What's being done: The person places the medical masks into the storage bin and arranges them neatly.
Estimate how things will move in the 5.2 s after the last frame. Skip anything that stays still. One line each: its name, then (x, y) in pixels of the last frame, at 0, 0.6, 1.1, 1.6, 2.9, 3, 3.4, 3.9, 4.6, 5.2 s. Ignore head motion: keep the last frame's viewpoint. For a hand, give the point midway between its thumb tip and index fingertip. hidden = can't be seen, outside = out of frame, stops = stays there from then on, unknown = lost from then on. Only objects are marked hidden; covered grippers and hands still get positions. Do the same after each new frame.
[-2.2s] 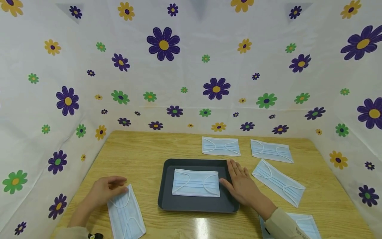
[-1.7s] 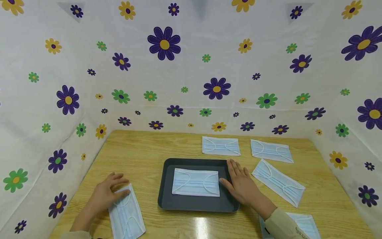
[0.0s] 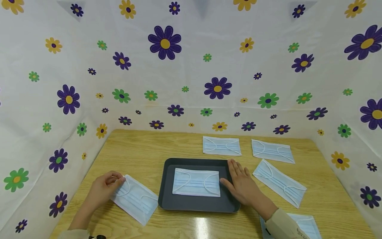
light blue medical mask: (135, 199) (133, 195) (130, 191) (129, 184) (146, 174) (149, 174) (157, 175) (170, 177) (184, 178) (189, 180)
left hand: (128, 177) (125, 173) (121, 174) (117, 170) (133, 161) (135, 161) (143, 161) (156, 161) (170, 163) (177, 166)

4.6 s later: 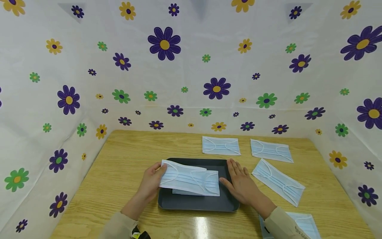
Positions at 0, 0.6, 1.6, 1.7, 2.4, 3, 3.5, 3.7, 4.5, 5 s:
light blue medical mask: (183, 178) (189, 180) (193, 178) (193, 178) (198, 182) stops
left hand: (170, 163) (177, 165) (180, 163) (180, 163) (183, 168) (180, 169) (180, 169) (180, 169) (178, 168) (176, 165)

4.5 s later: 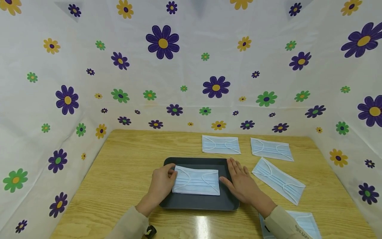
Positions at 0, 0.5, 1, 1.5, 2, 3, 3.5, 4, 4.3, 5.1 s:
left hand: (178, 168) (176, 164) (174, 163) (174, 166) (173, 165) (169, 163) (169, 163) unknown

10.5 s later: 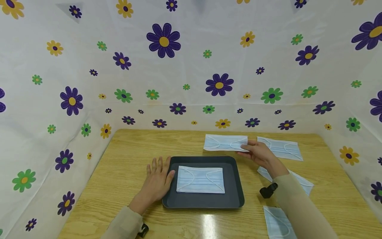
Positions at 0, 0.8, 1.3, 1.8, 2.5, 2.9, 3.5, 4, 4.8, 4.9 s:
light blue medical mask: (226, 143) (216, 158) (206, 168) (202, 174) (201, 176) (201, 177) stops
right hand: (239, 143) (231, 155) (221, 163) (216, 167) (216, 169) (220, 170) (221, 171) (221, 171) (228, 160) (231, 157)

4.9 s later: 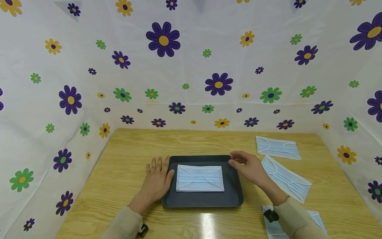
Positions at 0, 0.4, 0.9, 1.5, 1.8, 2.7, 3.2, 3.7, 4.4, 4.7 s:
right hand: (230, 156) (249, 149) (273, 146) (286, 148) (288, 148) (289, 149) (288, 149) (288, 148) (292, 148) (294, 147)

